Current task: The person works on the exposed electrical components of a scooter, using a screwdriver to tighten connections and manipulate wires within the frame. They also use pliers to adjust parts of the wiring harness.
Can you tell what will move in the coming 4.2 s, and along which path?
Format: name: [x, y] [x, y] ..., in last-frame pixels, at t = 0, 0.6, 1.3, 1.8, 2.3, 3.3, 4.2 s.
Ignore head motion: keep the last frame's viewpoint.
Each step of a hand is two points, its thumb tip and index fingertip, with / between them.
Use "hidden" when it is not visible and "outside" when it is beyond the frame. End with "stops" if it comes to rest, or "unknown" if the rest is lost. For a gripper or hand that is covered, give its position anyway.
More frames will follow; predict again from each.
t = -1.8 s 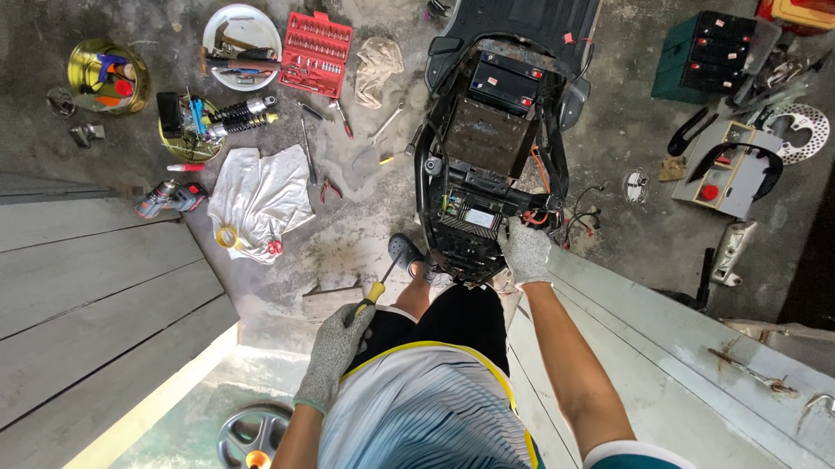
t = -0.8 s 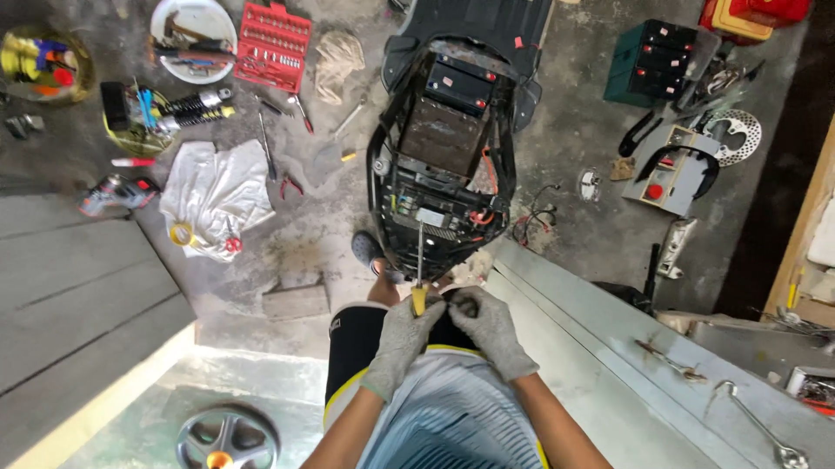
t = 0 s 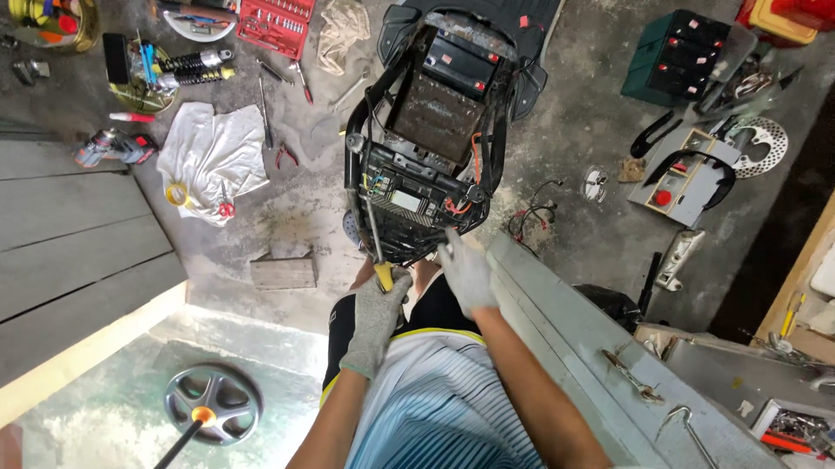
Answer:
yellow and black screwdriver: [380, 262] [365, 270] [377, 256] [364, 270] [366, 268] [374, 267] [377, 266]
left hand: [407, 279]/[406, 278] [392, 282]/[392, 285] [404, 268]/[402, 268] [389, 278]/[391, 277] [391, 277]/[393, 277] [400, 276]/[395, 273] [402, 275]/[400, 274]
right hand: [439, 248]/[447, 226] [442, 220]/[441, 219] [455, 237]/[464, 245] [491, 231]/[513, 214] [470, 223]/[507, 203] [448, 229]/[447, 232] [445, 231]/[445, 234]

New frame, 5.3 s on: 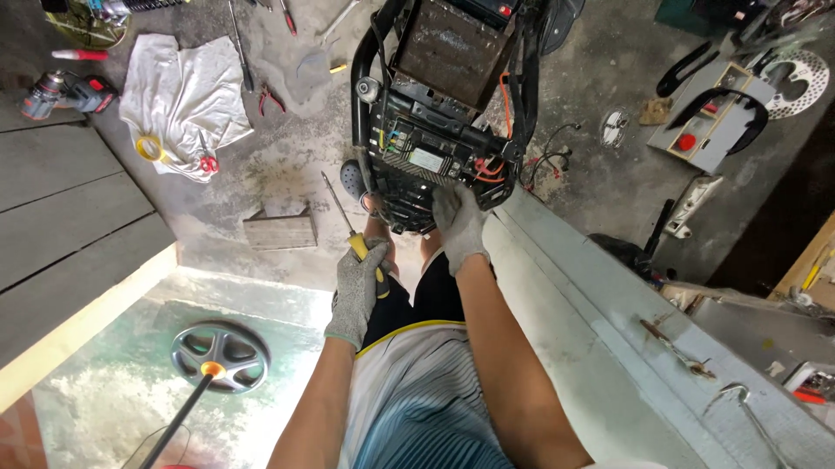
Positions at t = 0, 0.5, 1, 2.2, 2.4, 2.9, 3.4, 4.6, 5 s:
yellow and black screwdriver: [355, 237] [332, 242] [320, 239] [317, 233] [317, 232] [349, 223] [427, 172] [442, 164] [434, 161]
left hand: [382, 246]/[384, 245] [360, 251]/[362, 250] [348, 250]/[350, 249] [344, 246]/[348, 244] [344, 244]/[348, 243] [377, 237]/[378, 235] [449, 188]/[443, 185] [455, 173]/[435, 170] [453, 170]/[430, 169]
right hand: [462, 184]/[456, 184] [491, 171]/[470, 174] [496, 170]/[486, 165] [483, 172]/[476, 172] [478, 173]/[472, 172] [473, 170]/[474, 173] [468, 171]/[464, 173] [462, 173]/[453, 177] [457, 177]/[452, 176]

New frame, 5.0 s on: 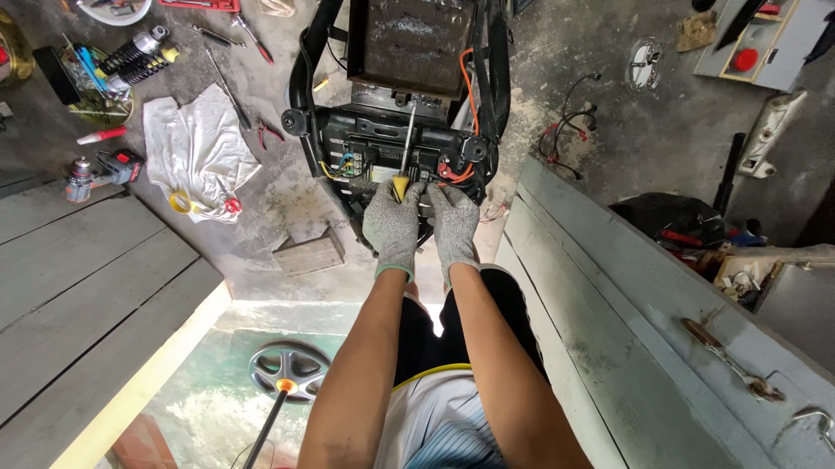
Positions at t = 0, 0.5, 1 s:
yellow and black screwdriver: [402, 176] [385, 205] [408, 237]
left hand: [421, 183]/[401, 184] [406, 244]/[372, 208] [412, 268]/[394, 246]

